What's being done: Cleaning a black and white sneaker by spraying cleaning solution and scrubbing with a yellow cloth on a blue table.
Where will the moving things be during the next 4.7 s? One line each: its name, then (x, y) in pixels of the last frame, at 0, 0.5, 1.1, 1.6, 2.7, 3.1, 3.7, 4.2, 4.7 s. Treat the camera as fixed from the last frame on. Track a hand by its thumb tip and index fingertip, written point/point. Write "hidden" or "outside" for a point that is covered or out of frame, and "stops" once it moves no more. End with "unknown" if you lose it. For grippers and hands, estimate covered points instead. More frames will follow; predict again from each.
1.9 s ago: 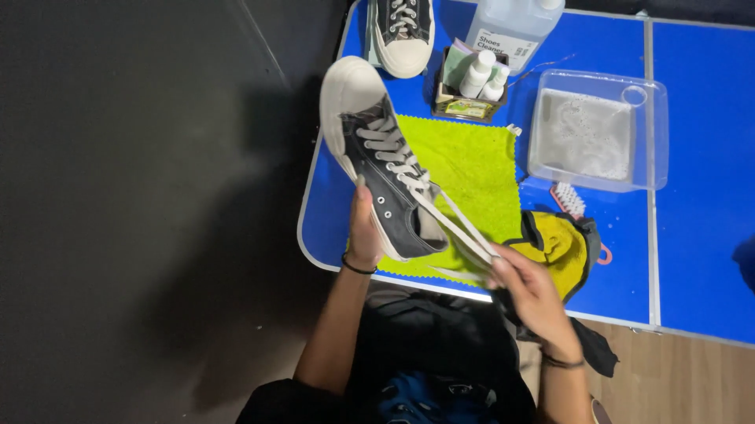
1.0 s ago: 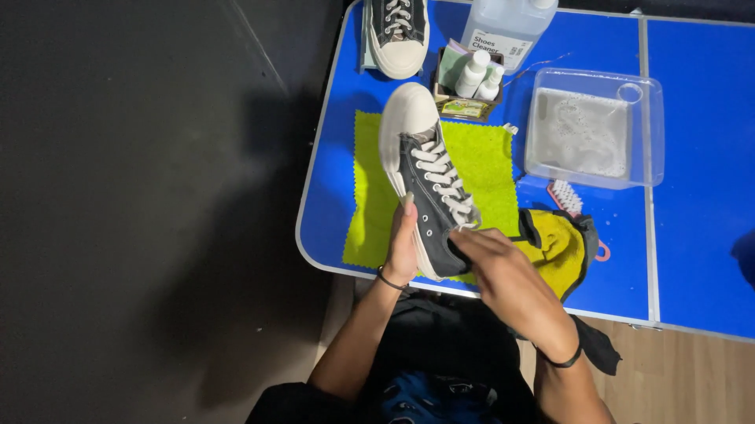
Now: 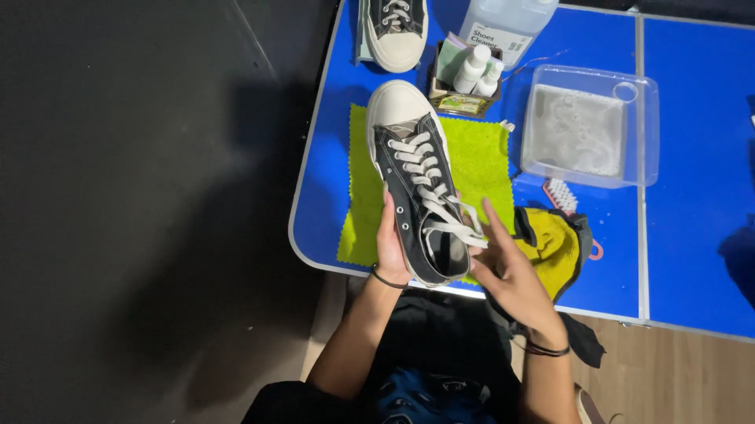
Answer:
black and white sneaker: (416, 183) (418, 182) (423, 185) (424, 188) (430, 189) (412, 189) (423, 204) (418, 198) (413, 185)
yellow and grey cloth: (550, 247) (550, 247) (550, 247) (550, 247) (550, 247) (540, 256) (542, 263) (574, 274) (628, 296)
left hand: (395, 195)/(435, 175) (398, 198)/(415, 173) (401, 203)/(408, 180) (399, 204)/(426, 182) (398, 205)/(425, 180) (386, 203)/(410, 179) (408, 225)/(435, 174) (395, 204)/(433, 181) (411, 195)/(372, 190)
right hand: (473, 265)/(486, 200) (482, 270)/(481, 243) (468, 251)/(458, 245) (472, 256)/(456, 241) (458, 298)/(450, 268) (511, 274)/(556, 229) (574, 256)/(585, 253) (641, 268)/(642, 274) (678, 293)/(734, 275)

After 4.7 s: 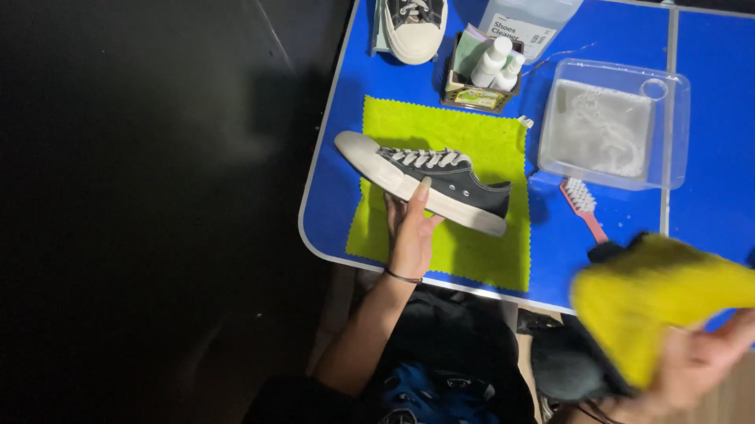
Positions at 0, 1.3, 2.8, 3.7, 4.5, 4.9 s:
black and white sneaker: (425, 181) (417, 179) (421, 193) (432, 194) (466, 192) (427, 202)
yellow and grey cloth: (643, 306) (468, 212) (523, 212) (503, 222) (468, 212) (507, 228)
left hand: (422, 192)/(384, 185) (443, 223)/(428, 200) (439, 212)/(405, 177) (444, 220)/(427, 194) (417, 205)/(430, 192) (400, 221)/(392, 182)
right hand: (697, 306)/outside (450, 261)/(430, 220) (516, 251)/(492, 215) (475, 255)/(476, 224) (437, 262)/(424, 242) (520, 263)/(510, 229)

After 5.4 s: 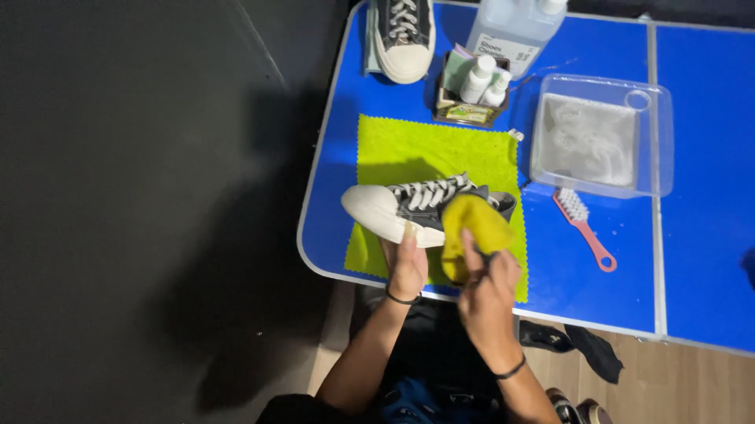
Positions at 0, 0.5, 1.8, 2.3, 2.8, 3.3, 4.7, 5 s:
black and white sneaker: (425, 212) (438, 196) (419, 199) (419, 209) (399, 207) (406, 216) (437, 196) (445, 197)
yellow and grey cloth: (475, 231) (453, 229) (478, 225) (472, 219) (473, 226) (486, 232) (490, 253) (483, 288)
left hand: (408, 232)/(383, 201) (420, 223)/(404, 202) (346, 203)/(372, 179) (358, 221)/(366, 191) (335, 226)/(350, 186) (324, 201)/(365, 159) (393, 188)/(445, 186) (406, 202)/(459, 198)
right hand: (480, 271)/(470, 237) (430, 284)/(418, 246) (469, 274)/(465, 272) (460, 263)/(441, 232) (473, 264)/(466, 235) (457, 275)/(498, 214) (462, 294)/(457, 288) (489, 287)/(501, 260)

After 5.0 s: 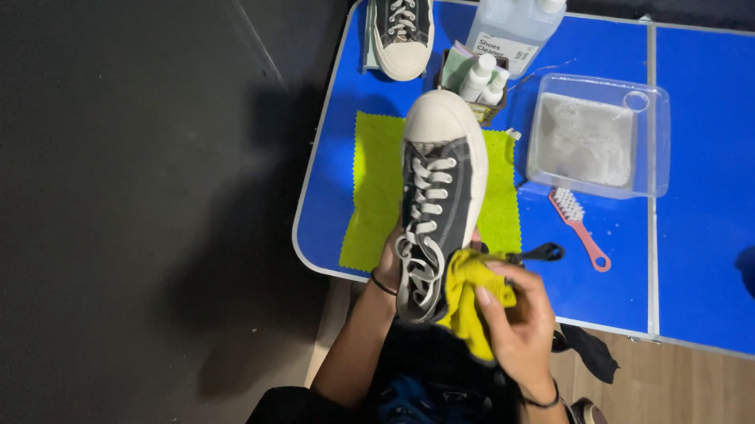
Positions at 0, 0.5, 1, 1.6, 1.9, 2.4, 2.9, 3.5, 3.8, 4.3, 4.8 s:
black and white sneaker: (439, 203) (440, 218) (426, 208) (434, 226) (442, 231) (451, 268) (435, 244) (449, 264) (437, 244) (442, 247) (441, 228)
yellow and grey cloth: (475, 294) (493, 213) (463, 270) (492, 226) (489, 268) (556, 196) (498, 211) (499, 197) (494, 232) (515, 214) (484, 251)
left hand: (401, 207)/(453, 204) (404, 215)/(441, 210) (409, 208)/(442, 208) (403, 208)/(446, 223) (408, 219)/(454, 246) (421, 227)/(456, 233) (405, 212)/(440, 221) (419, 243)/(445, 238) (409, 224)/(443, 224) (409, 235)/(442, 237) (408, 237)/(413, 212)
right hand: (482, 293)/(494, 266) (475, 231)/(491, 198) (452, 278)/(454, 262) (486, 230)/(497, 216) (489, 260)/(497, 244) (533, 218)/(529, 215) (497, 231)/(491, 221) (519, 198)/(502, 181) (496, 224)/(499, 202) (523, 196)/(532, 177) (487, 226)/(488, 206)

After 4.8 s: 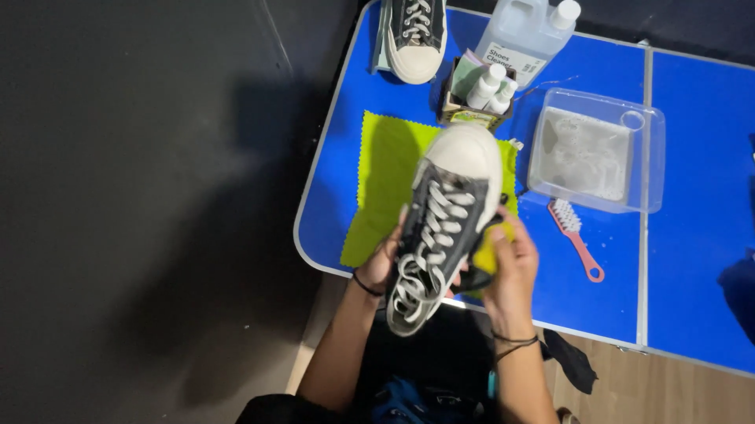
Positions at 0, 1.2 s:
black and white sneaker: (444, 227) (486, 267)
yellow and grey cloth: (491, 250) (470, 204)
left hand: (411, 235)/(417, 210) (461, 237)/(465, 199)
right hand: (495, 226)/(496, 206) (566, 241)/(520, 209)

